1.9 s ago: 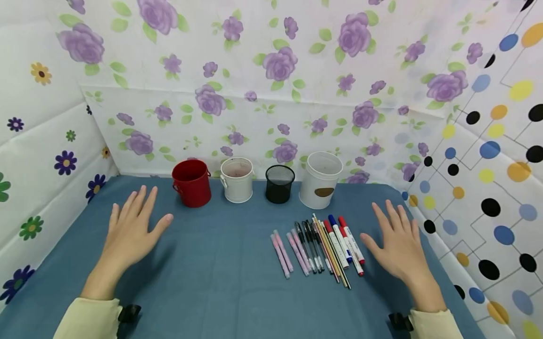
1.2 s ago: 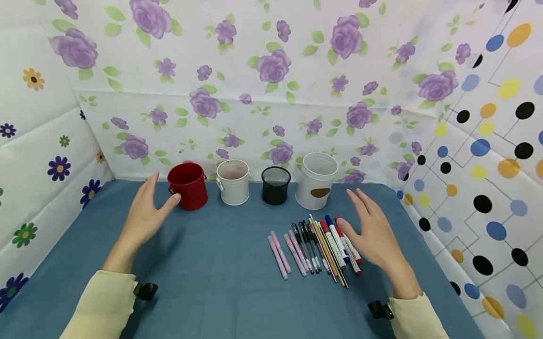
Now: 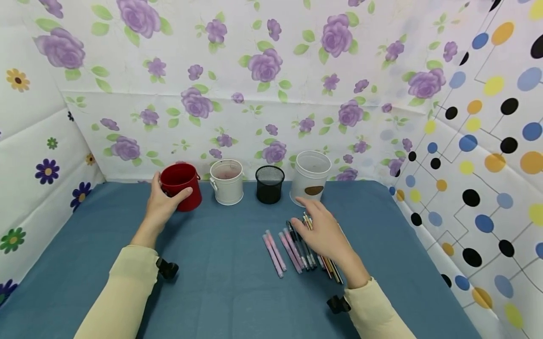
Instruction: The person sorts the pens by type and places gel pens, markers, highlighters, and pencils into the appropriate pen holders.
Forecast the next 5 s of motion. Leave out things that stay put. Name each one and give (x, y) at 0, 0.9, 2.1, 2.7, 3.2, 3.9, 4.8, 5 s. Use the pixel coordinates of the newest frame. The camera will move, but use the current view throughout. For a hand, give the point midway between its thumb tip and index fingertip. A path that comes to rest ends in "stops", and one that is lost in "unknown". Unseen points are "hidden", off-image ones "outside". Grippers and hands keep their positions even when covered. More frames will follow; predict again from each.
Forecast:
pink highlighter: (272, 255) (272, 255) (272, 255) (272, 255) (271, 255) (267, 257) (260, 254) (258, 249)
right hand: (289, 208) (275, 214) (265, 224) (263, 238) (265, 248) (261, 252) (257, 249) (255, 245)

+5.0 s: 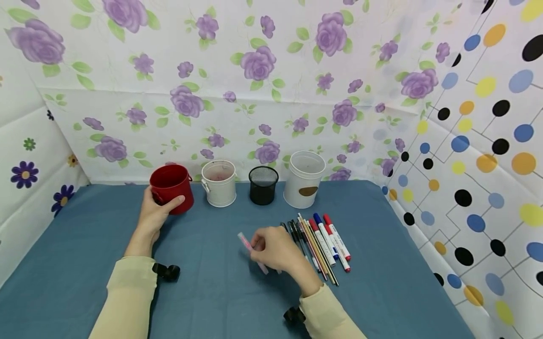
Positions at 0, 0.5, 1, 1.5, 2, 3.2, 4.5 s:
pink highlighter: (253, 253) (244, 234) (230, 210) (209, 189) (197, 167) (179, 176) (169, 180)
right hand: (249, 248) (241, 231) (227, 205) (207, 183) (196, 166) (179, 172) (203, 186)

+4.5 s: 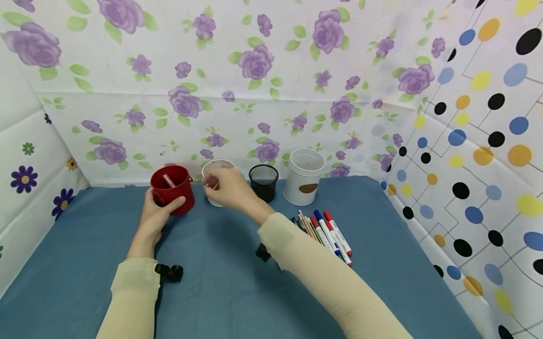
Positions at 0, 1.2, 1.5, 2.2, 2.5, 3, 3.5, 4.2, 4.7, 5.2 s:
pink highlighter: (273, 253) (273, 253) (273, 253) (269, 251) (266, 253) (265, 254) (253, 246) (235, 216) (209, 177) (180, 161)
right hand: (204, 186) (263, 228) (262, 234) (263, 242) (261, 246) (259, 249) (249, 240) (232, 211) (208, 174) (180, 157)

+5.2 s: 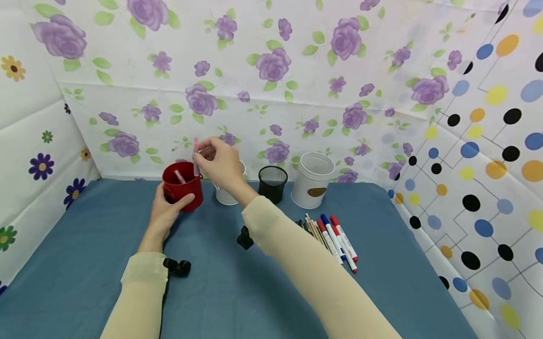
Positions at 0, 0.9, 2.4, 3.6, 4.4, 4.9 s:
pink highlighter: (196, 157) (188, 169) (183, 176) stops
pink highlighter: (301, 263) (301, 263) (301, 263) (301, 263) (293, 253) (290, 255)
right hand: (195, 153) (188, 164) (226, 177) (279, 235) (282, 241) (277, 246)

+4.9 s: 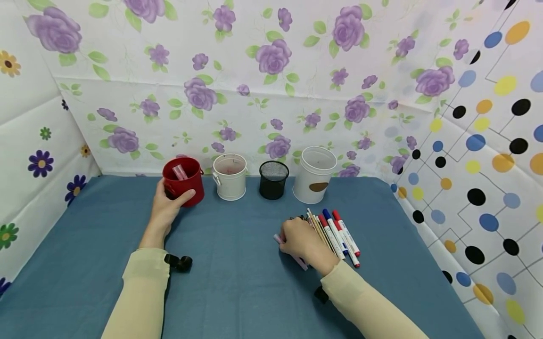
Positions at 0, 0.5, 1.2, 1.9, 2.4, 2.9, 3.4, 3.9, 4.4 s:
pink highlighter: (291, 252) (289, 253) (278, 244) (257, 213) (242, 202) (225, 185) (205, 169) (197, 160) (192, 165)
right hand: (279, 242) (278, 244) (268, 234) (251, 205) (237, 191) (222, 176) (204, 160) (198, 150) (191, 158)

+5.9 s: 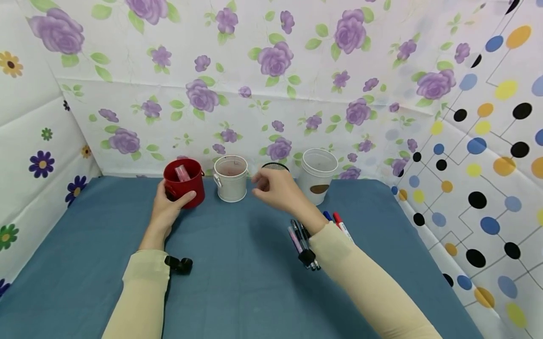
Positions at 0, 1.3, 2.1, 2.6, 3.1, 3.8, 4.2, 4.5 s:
pink highlighter: (296, 242) (296, 242) (295, 249) (286, 242) (267, 228) (227, 184) (204, 169) (197, 160)
right hand: (251, 187) (290, 235) (285, 240) (275, 233) (260, 218) (226, 178) (206, 161) (198, 153)

